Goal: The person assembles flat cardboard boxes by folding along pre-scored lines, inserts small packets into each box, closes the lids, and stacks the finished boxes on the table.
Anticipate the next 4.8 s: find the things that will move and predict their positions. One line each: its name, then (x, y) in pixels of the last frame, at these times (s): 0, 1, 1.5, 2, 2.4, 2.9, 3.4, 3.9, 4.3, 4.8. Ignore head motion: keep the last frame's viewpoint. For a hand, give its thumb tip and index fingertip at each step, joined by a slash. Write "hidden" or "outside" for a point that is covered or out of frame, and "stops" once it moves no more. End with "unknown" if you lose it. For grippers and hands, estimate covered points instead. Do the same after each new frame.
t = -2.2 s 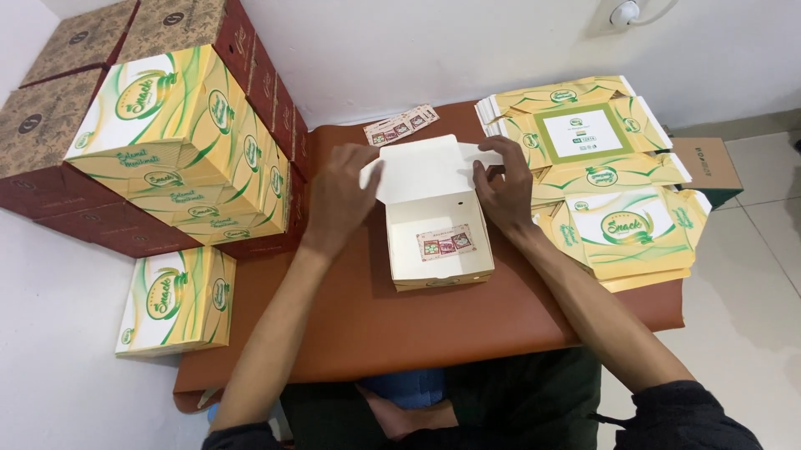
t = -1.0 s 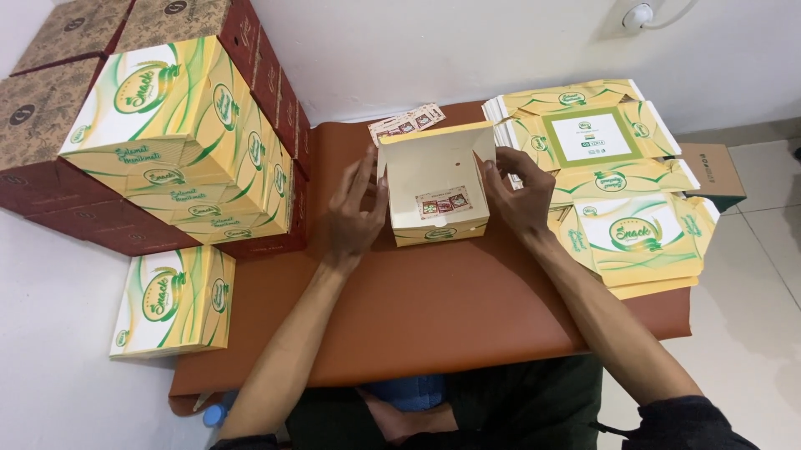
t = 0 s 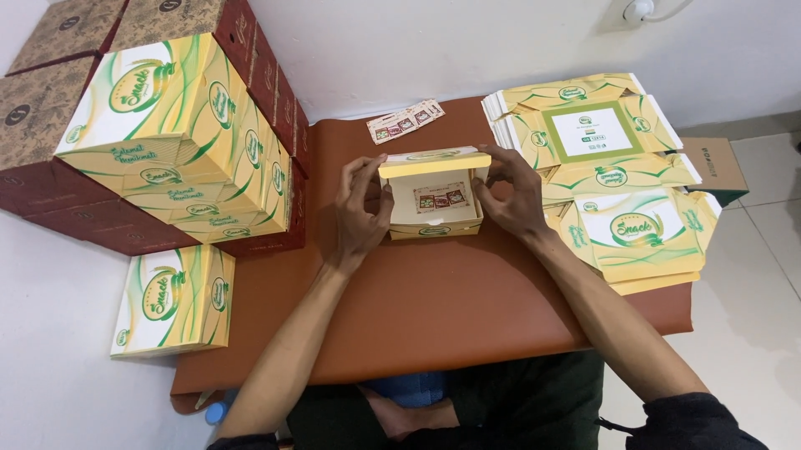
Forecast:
left hand: (386, 185)/(385, 155) (386, 188)/(387, 159) (384, 216)/(393, 165) (399, 200)/(410, 180) (401, 206)/(413, 191) (400, 211)/(413, 198) (402, 212)/(414, 200) (404, 213)/(414, 201) (414, 221)/(425, 176) (424, 219)/(438, 196)
right hand: (478, 178)/(483, 146) (479, 176)/(482, 154) (487, 206)/(466, 164) (478, 184)/(466, 169) (474, 193)/(464, 184) (467, 204)/(453, 195) (466, 203)/(452, 197) (466, 202)/(453, 197) (451, 194)/(442, 176) (444, 197)/(429, 190)

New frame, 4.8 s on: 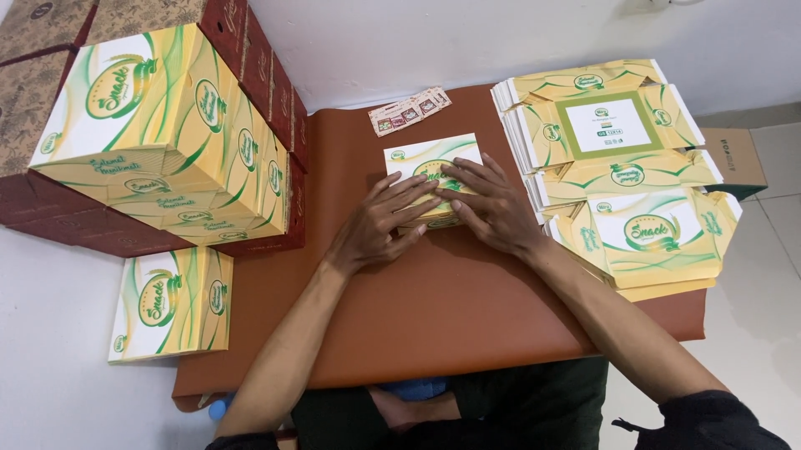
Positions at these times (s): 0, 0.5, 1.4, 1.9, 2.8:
assembled yellow snack box: (433, 181) (434, 181) (439, 191) (343, 332) (118, 318)
left hand: (428, 225)/(443, 201) (426, 222)/(442, 205) (438, 250)/(402, 161) (355, 399)/(283, 321) (206, 350)/(73, 421)
right hand: (449, 201)/(434, 193) (441, 212)/(433, 195) (478, 199)/(454, 169) (481, 195)/(459, 165) (466, 200)/(454, 172)

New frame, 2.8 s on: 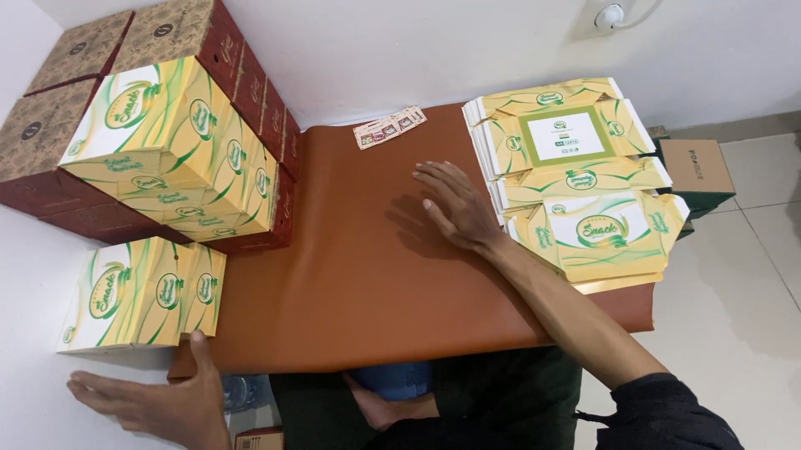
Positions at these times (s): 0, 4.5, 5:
right hand: (426, 200)/(414, 175) (570, 440)/(573, 417) (572, 439)/(578, 418)

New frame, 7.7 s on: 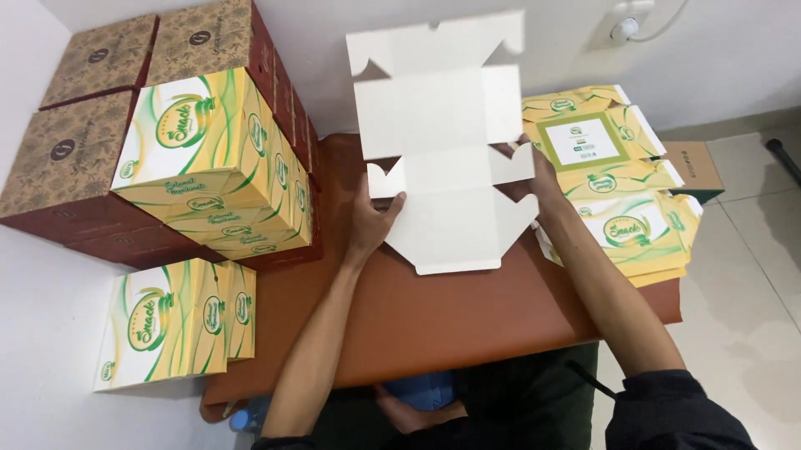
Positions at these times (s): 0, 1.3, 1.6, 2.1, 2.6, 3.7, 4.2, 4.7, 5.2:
flat snack box blank: (444, 150) (431, 196) stops
left hand: (400, 197)/(376, 162) (386, 199)/(381, 200) (391, 200)/(383, 204) (382, 208)/(378, 207) (381, 208)/(377, 207) (387, 190)/(355, 179) (382, 193)/(360, 182) (372, 200)/(362, 188) (415, 257)/(421, 232)
right hand: (522, 136)/(510, 137) (478, 200)/(484, 203) (478, 202)/(485, 205) (483, 202)/(490, 207) (479, 201)/(467, 194) (434, 226)/(426, 212) stops

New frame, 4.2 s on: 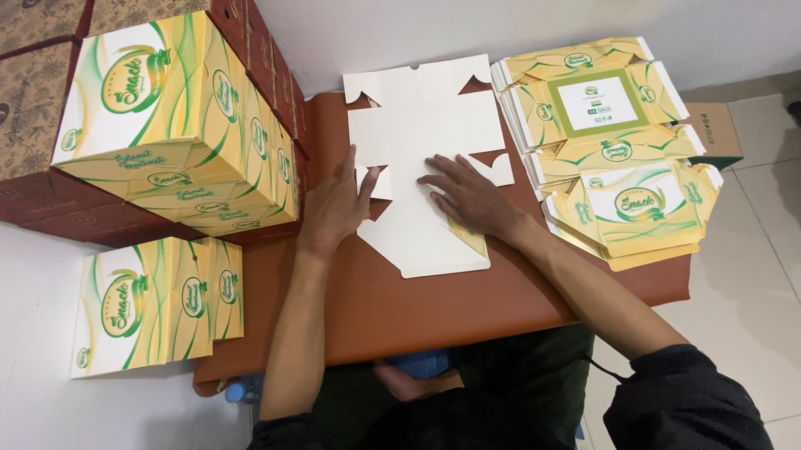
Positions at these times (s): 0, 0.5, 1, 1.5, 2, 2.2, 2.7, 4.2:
left hand: (373, 164)/(350, 150) (362, 172)/(352, 157) (411, 233)/(418, 206) (412, 252)/(418, 207) (415, 252)/(424, 197) (424, 239)/(423, 198) (429, 265)/(415, 235) (431, 215)/(417, 203)
right hand: (433, 196)/(422, 183) (433, 196)/(421, 183) (429, 200)/(422, 182) (423, 207)/(419, 182) (425, 215)/(418, 189) (425, 212)/(419, 190) (468, 206)/(496, 214) (480, 157)/(486, 148)

